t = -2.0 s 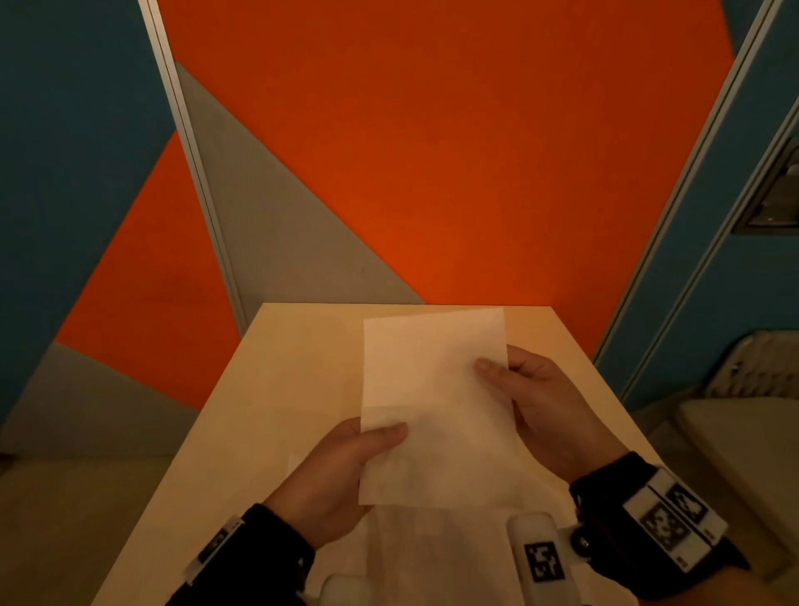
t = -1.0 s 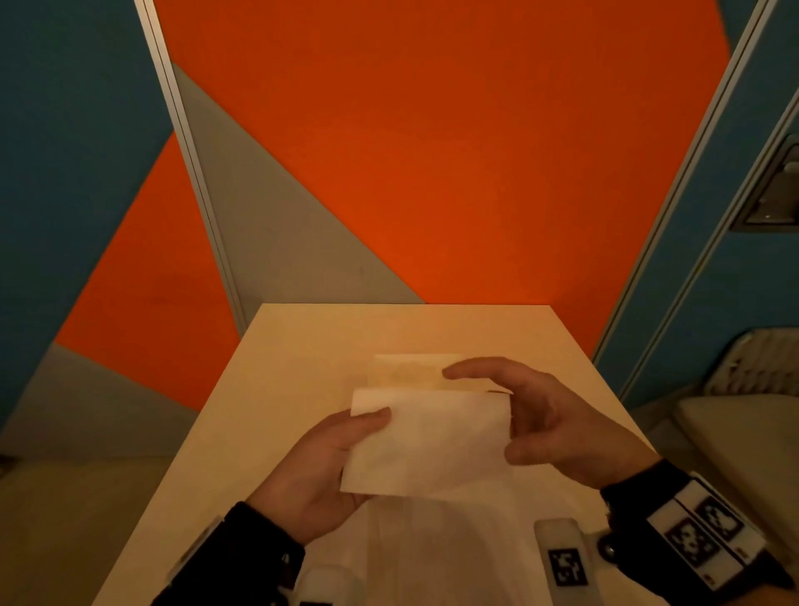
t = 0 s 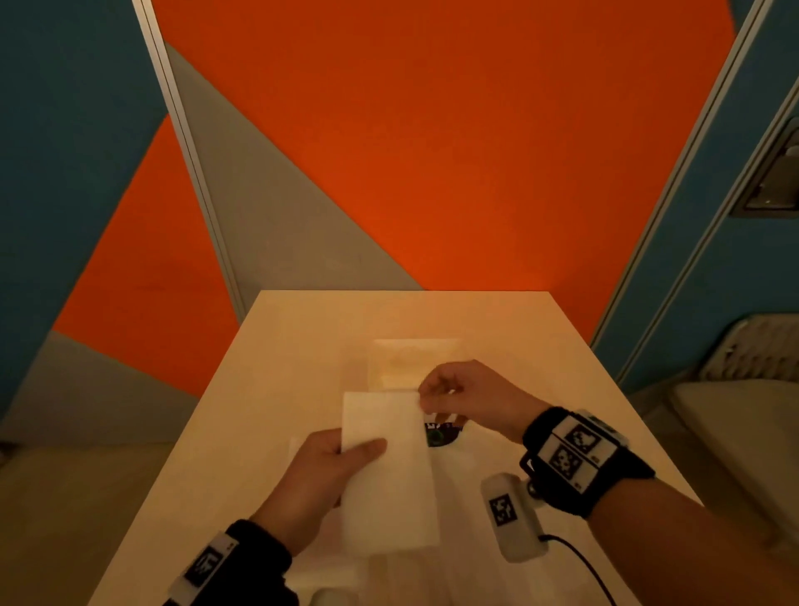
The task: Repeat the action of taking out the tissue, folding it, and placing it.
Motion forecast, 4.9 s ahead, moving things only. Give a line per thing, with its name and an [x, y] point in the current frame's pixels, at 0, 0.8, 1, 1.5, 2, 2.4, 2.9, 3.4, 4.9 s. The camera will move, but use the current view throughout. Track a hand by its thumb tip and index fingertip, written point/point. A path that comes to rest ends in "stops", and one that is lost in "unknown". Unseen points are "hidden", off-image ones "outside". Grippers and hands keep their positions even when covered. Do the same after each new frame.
white tissue: [388, 472] [328, 500] [329, 501] [329, 499] [329, 499] hidden hidden hidden hidden
white tissue: hidden [444, 519] [444, 519] [448, 517] [455, 412] [443, 384] [437, 422] [440, 433] [327, 503]
left hand: [385, 440]/[393, 439] [324, 457]/[319, 474] [323, 461]/[300, 451] [375, 492]/[338, 448] [382, 452]/[359, 422] [411, 391]/[436, 400] [403, 395]/[424, 388] [411, 410]/[430, 394] [339, 483]/[329, 482]
right hand: [418, 401]/[420, 399] [476, 527]/[465, 474] [476, 527]/[464, 471] [476, 513]/[473, 478] [450, 384]/[447, 391] [463, 351]/[451, 343] [475, 397]/[458, 390] [477, 415]/[462, 404] [506, 466]/[529, 439]

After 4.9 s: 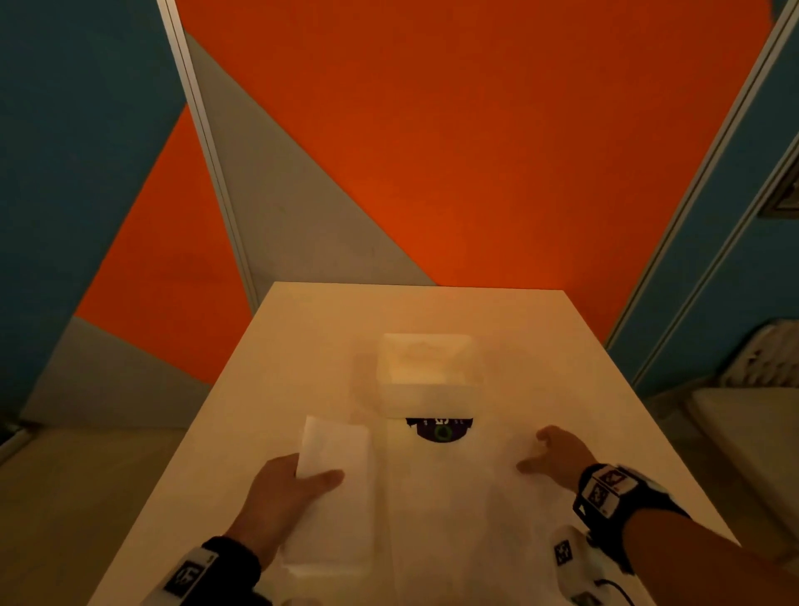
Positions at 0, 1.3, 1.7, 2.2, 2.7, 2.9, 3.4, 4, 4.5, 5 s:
white tissue: [499, 500] [490, 480] [484, 483] [484, 406] [450, 400] [455, 400] [448, 408] [454, 419] [436, 378] [417, 417]
left hand: [346, 473]/[336, 472] [376, 503]/[347, 485] [378, 498]/[348, 485] [431, 413]/[433, 432] [418, 388]/[442, 379] [428, 400]/[446, 395] [420, 388]/[441, 370] [439, 400]/[443, 380] [418, 391]/[422, 366] [416, 405]/[420, 389]
right hand: [514, 464]/[538, 439] [509, 476]/[526, 431] [505, 448]/[514, 432] [482, 347]/[492, 362] [498, 345]/[478, 334] [503, 334]/[482, 323] [502, 393]/[486, 380] [503, 410]/[490, 391] [481, 355]/[473, 353] [430, 350]/[429, 358]

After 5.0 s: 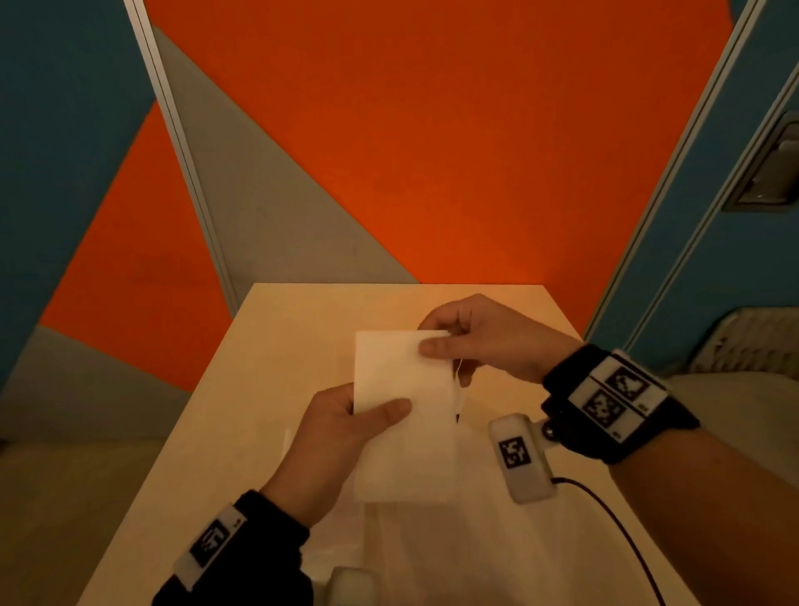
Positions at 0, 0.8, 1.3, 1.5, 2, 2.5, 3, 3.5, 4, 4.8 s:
white tissue: [406, 416] [320, 494] [323, 492] [323, 492] [323, 492] [323, 492] hidden hidden hidden hidden
white tissue: hidden [435, 511] [435, 511] [435, 511] [442, 505] [438, 407] [431, 398] [440, 371] [445, 406] [447, 407]
left hand: [404, 404]/[408, 388] [317, 472]/[312, 476] [346, 482]/[316, 415] [371, 482]/[338, 456] [370, 509]/[338, 472] [368, 386]/[418, 425] [404, 406]/[411, 371] [397, 380]/[425, 377] [408, 358]/[432, 367] [369, 378]/[426, 392]
right hand: [417, 348]/[416, 357] [445, 507]/[451, 443] [445, 510]/[454, 459] [444, 511]/[450, 459] [445, 480]/[447, 463] [468, 344]/[453, 353] [477, 346]/[461, 325] [488, 357]/[468, 332] [486, 388]/[472, 386] [467, 337]/[462, 289]

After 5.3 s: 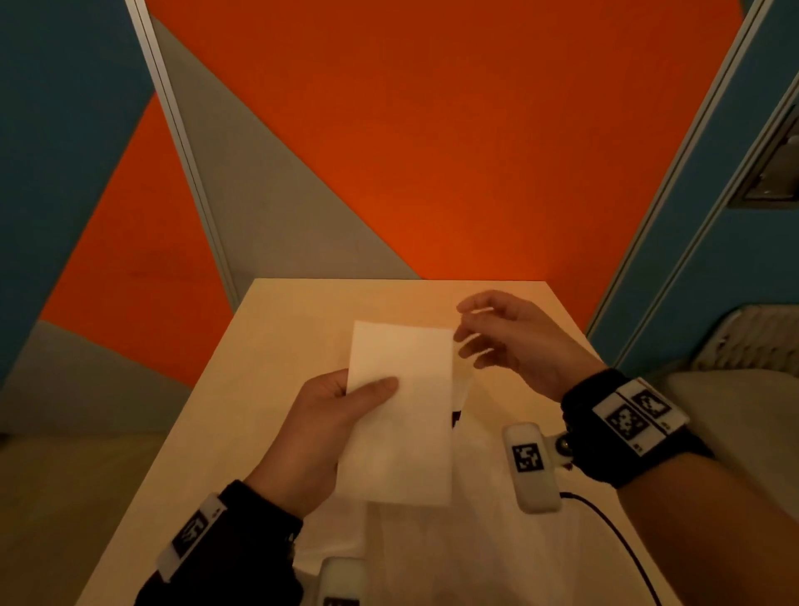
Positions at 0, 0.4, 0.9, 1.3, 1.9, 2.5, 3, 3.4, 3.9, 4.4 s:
white tissue: [399, 414] [325, 481] [322, 487] [321, 486] [323, 486] [320, 473] [321, 485] [334, 462] [326, 491] [338, 461]
white tissue: hidden [474, 487] [476, 482] [478, 474] [479, 429] [486, 431] [485, 429] [487, 429] [490, 429] [482, 455]
left hand: [394, 384]/[407, 378] [324, 443]/[324, 447] [313, 449]/[281, 403] [376, 480]/[342, 444] [314, 425]/[269, 406] [302, 408]/[312, 401] [299, 426]/[309, 427] [313, 393]/[325, 391] [304, 430]/[316, 432] [300, 398]/[312, 399]
right hand: [460, 319]/[457, 312] [483, 478]/[508, 422] [482, 489]/[504, 435] [498, 445]/[505, 429] [480, 372]/[474, 377] [485, 378]/[478, 381] [487, 378]/[477, 378] [487, 380]/[478, 383] [493, 381]/[485, 380] [482, 403]/[474, 405]

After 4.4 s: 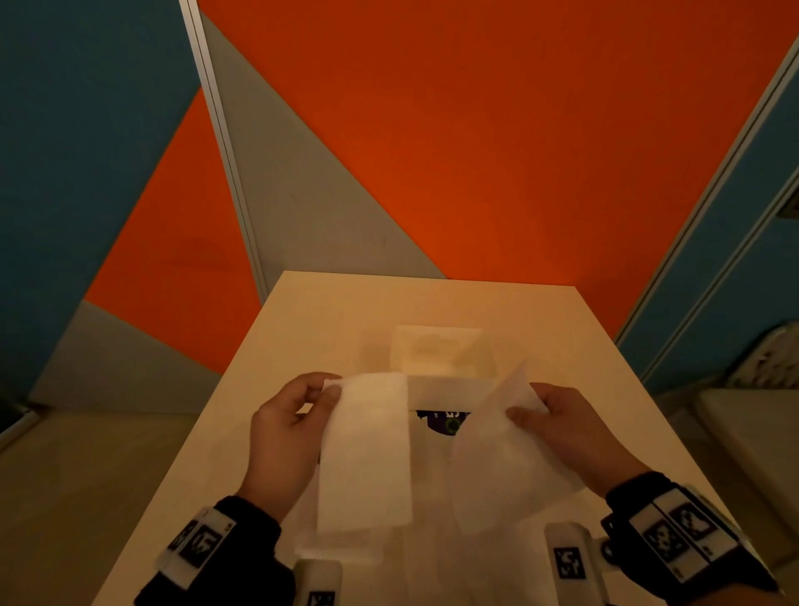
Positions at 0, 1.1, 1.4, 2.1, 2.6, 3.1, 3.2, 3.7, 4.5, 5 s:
white tissue: [366, 451] [358, 479] [355, 480] hidden hidden hidden hidden hidden hidden hidden
white tissue: [508, 456] [500, 455] [501, 470] [472, 395] [460, 394] [463, 426] [463, 427] [449, 365] [350, 482] [349, 480]
left hand: [331, 387]/[343, 388] [390, 458]/[358, 409] [396, 462]/[359, 417] [444, 383]/[455, 381] [434, 391]/[449, 373] [373, 333]/[437, 359] [408, 349]/[439, 356] [401, 345]/[396, 293] [343, 474]/[350, 441] [394, 469]/[341, 411]
right hand: [510, 404]/[501, 406] [504, 408]/[496, 404] [501, 414]/[496, 420] [507, 359]/[493, 336] [523, 367]/[497, 344] [515, 430]/[512, 417] [515, 426]/[506, 411] [487, 344]/[487, 317] [499, 438]/[498, 434] [512, 507]/[534, 451]

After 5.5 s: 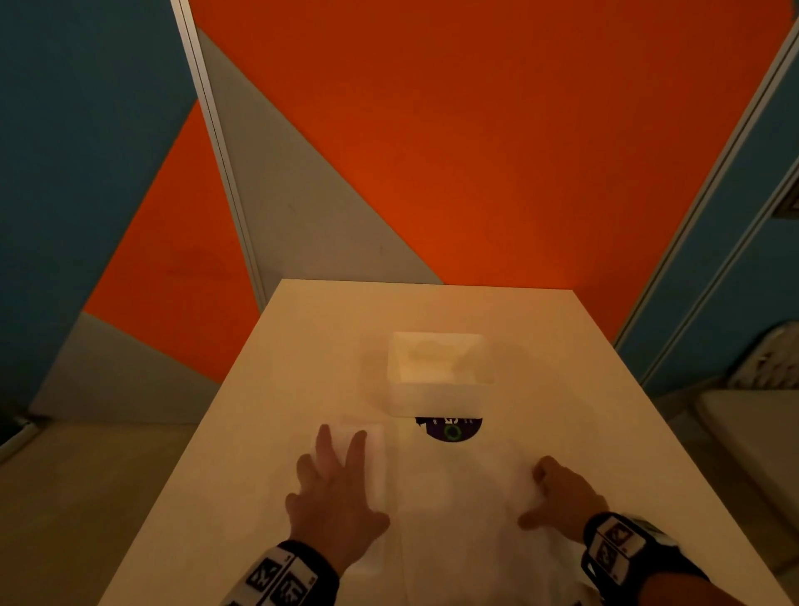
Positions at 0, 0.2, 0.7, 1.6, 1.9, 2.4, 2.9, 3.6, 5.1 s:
white tissue: [487, 520] [491, 516] [489, 494] [454, 387] [463, 380] [469, 421] [469, 410] [350, 467] [348, 488]
left hand: [391, 513]/[359, 430] [393, 515]/[356, 434] [407, 500]/[377, 430] [412, 371]/[422, 337] [401, 362]/[424, 346] [422, 382]/[421, 331] [441, 428]/[441, 367] [346, 453]/[344, 442] [347, 474]/[326, 415]
right hand: [512, 525]/[531, 482] [512, 520]/[535, 491] [507, 453]/[512, 446] [509, 369]/[498, 318] [527, 369]/[499, 342] [517, 372]/[506, 385] [490, 365]/[486, 336] [477, 487]/[478, 457] [443, 532]/[445, 465]

